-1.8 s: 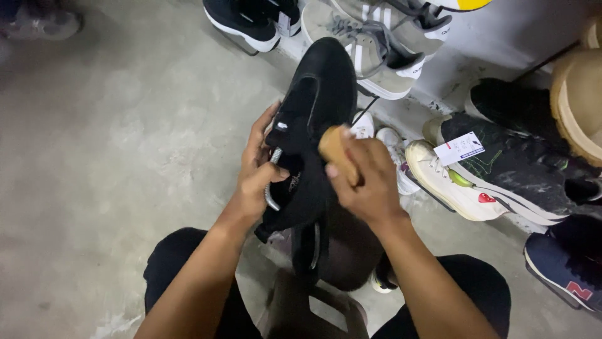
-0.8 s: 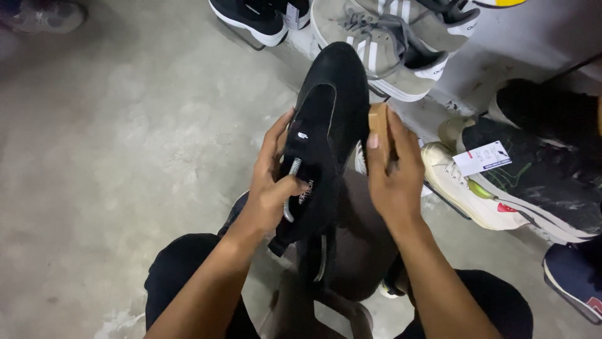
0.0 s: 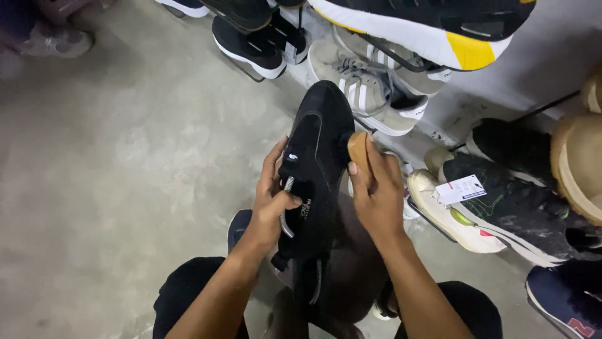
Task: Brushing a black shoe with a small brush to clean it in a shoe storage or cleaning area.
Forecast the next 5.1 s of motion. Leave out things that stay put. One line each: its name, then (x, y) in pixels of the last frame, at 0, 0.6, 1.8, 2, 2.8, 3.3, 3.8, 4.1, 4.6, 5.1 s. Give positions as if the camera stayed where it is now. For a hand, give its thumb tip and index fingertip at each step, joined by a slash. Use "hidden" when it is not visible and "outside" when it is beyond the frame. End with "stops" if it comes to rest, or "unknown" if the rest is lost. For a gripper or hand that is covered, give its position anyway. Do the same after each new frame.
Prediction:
black slip-on shoe with shoe tree: (314, 169) (316, 162) (349, 256) (340, 240) (330, 222) (336, 222) (338, 227) (344, 219) (344, 228) (338, 217)
small wooden shoe brush: (358, 155) (364, 172) (447, 236) (389, 255) (384, 219) (375, 213) (380, 223) (423, 199) (408, 201) (374, 223)
left hand: (296, 204)/(283, 138) (245, 157)/(295, 151) (340, 302)/(325, 204) (339, 253)/(355, 210) (311, 228)/(330, 194) (329, 233)/(332, 184) (335, 251)/(338, 198) (341, 247)/(327, 183) (340, 249)/(350, 207) (328, 229)/(330, 184)
right hand: (356, 166)/(370, 140) (367, 189)/(377, 153) (427, 245)/(475, 208) (380, 266)/(392, 239) (381, 239)/(386, 222) (356, 225)/(383, 201) (370, 234)/(385, 219) (408, 202)/(432, 184) (396, 210)/(416, 189) (363, 235)/(378, 213)

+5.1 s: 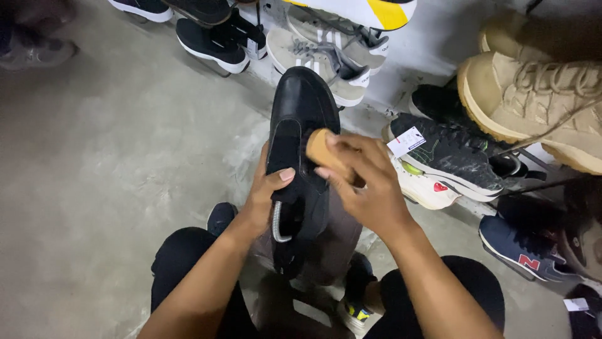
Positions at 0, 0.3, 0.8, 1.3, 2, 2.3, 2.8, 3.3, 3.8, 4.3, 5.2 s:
small wooden shoe brush: (327, 154) (337, 141) (331, 149) (345, 131) (347, 130) (336, 141) (340, 123) (333, 125) (317, 136) (323, 139) (340, 131)
left hand: (291, 169)/(291, 135) (298, 172)/(290, 136) (298, 173)/(300, 140) (292, 175)/(272, 131) (296, 166)/(287, 127) (294, 160)/(289, 126) (290, 164)/(284, 132) (287, 167)/(270, 127) (287, 163)/(272, 129) (287, 167)/(268, 127) (298, 164)/(277, 126)
right hand: (321, 169)/(329, 143) (328, 156)/(341, 134) (323, 165)/(334, 138) (335, 140)/(351, 121) (339, 142)/(354, 120) (328, 156)/(342, 129) (332, 134)/(345, 114) (324, 135)/(339, 112) (313, 151)/(323, 123) (314, 152)/(328, 130) (331, 142)/(345, 119)

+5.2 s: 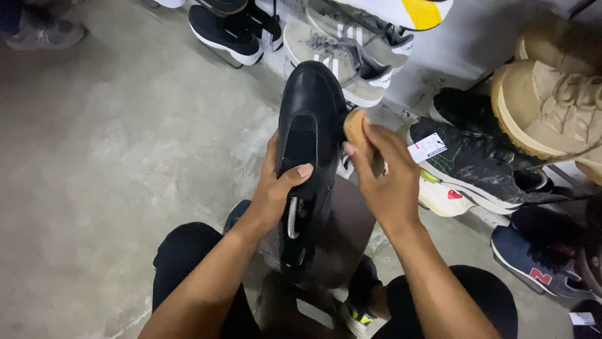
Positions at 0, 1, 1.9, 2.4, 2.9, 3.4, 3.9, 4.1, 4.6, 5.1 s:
black slip-on shoe with shoe tree: (308, 160) (308, 159) (301, 163) (318, 169) (317, 173) (275, 162) (246, 158) (250, 162) (244, 163) (249, 168)
small wooden shoe brush: (357, 135) (354, 146) (336, 166) (347, 171) (376, 131) (327, 132) (276, 171) (300, 135) (278, 155) (276, 174)
left hand: (312, 167)/(291, 125) (301, 159)/(294, 128) (272, 169)/(300, 155) (316, 178)/(332, 159) (308, 195)/(293, 131) (268, 192)/(252, 127) (250, 195)/(222, 133) (255, 194)/(224, 131) (240, 195)/(220, 141) (236, 212)/(244, 178)
right hand: (347, 145)/(364, 123) (341, 159)/(365, 125) (324, 183)/(343, 150) (331, 185)/(359, 148) (378, 141)/(394, 112) (329, 148)/(344, 117) (269, 180)/(285, 146) (292, 145)/(308, 112) (273, 167)/(286, 140) (268, 188)/(282, 154)

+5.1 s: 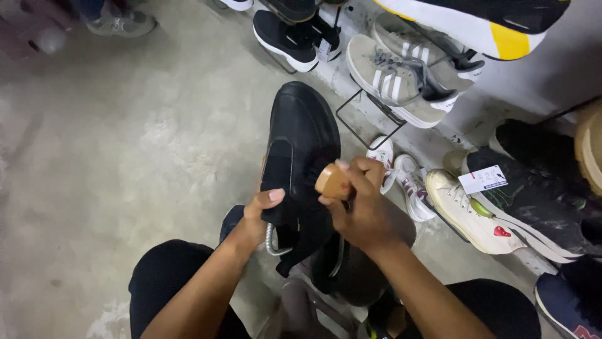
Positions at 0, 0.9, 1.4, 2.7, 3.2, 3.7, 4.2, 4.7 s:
black slip-on shoe with shoe tree: (299, 171) (325, 180) (322, 173) (324, 170) (328, 174) (320, 183) (319, 183) (321, 176)
small wooden shoe brush: (333, 182) (384, 146) (361, 164) (369, 156) (393, 143) (355, 160) (350, 161) (373, 150)
left hand: (283, 212)/(292, 180) (318, 214)/(306, 144) (327, 211)/(306, 143) (335, 209)/(307, 137) (336, 219)/(312, 144) (331, 221)/(317, 151) (330, 218)/(313, 153) (334, 214)/(313, 148)
right hand: (321, 195)/(342, 163) (375, 156)/(400, 126) (346, 178)/(374, 147) (368, 164)/(379, 139) (382, 152)/(405, 123) (345, 171)/(360, 145) (343, 170)/(354, 147) (369, 161)/(381, 136)

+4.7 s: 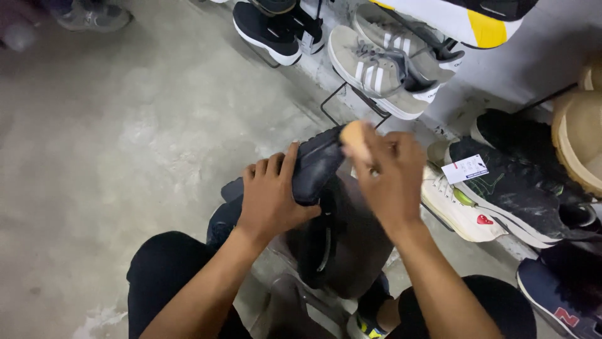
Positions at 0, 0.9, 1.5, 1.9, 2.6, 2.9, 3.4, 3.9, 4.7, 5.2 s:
black slip-on shoe with shoe tree: (306, 169) (308, 165) (315, 163) (317, 162) (318, 164) (311, 160) (320, 162) (315, 164) (299, 156) (300, 160)
small wooden shoe brush: (357, 142) (343, 154) (364, 138) (368, 136) (370, 132) (346, 140) (373, 124) (357, 127) (325, 154) (324, 161)
left hand: (320, 208)/(296, 142) (327, 201)/(289, 136) (329, 200)/(291, 134) (327, 199)/(288, 138) (327, 202)/(294, 140) (324, 193)/(289, 136) (331, 201)/(299, 135) (324, 190)/(307, 131) (296, 166)/(300, 141) (283, 161)/(308, 160)
right hand: (353, 153)/(364, 128) (340, 161)/(347, 137) (354, 149)/(369, 122) (358, 146)/(377, 116) (362, 142)/(382, 113) (340, 152)/(352, 121) (366, 136)/(387, 104) (349, 140)/(370, 110) (317, 169)/(334, 133) (322, 174)/(332, 145)

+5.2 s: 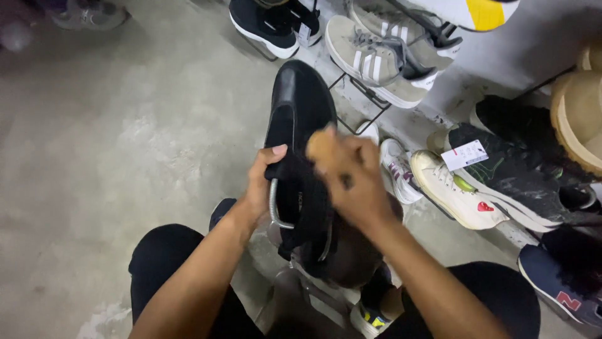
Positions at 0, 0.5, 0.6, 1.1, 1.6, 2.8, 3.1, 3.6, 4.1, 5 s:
black slip-on shoe with shoe tree: (298, 151) (266, 144) (262, 144) (300, 139) (348, 189) (287, 142) (302, 143) (309, 144) (321, 162) (307, 164)
small wooden shoe brush: (323, 151) (324, 193) (354, 183) (363, 215) (378, 239) (367, 213) (366, 209) (377, 175) (343, 204) (325, 209)
left hand: (282, 152)/(306, 151) (242, 139)/(266, 130) (240, 141)/(266, 132) (307, 168)/(289, 121) (342, 242)/(339, 153) (273, 139)/(301, 132) (302, 144)/(303, 130) (328, 146)/(275, 128) (330, 151)/(305, 130) (323, 155)/(290, 133)
right hand: (320, 165)/(329, 134) (320, 214)/(327, 184) (345, 194)/(356, 167) (358, 221)/(369, 205) (372, 194)/(397, 138) (356, 201)/(375, 188) (361, 214)/(370, 198) (370, 188)/(388, 170) (335, 217)/(344, 197) (319, 218)/(324, 199)

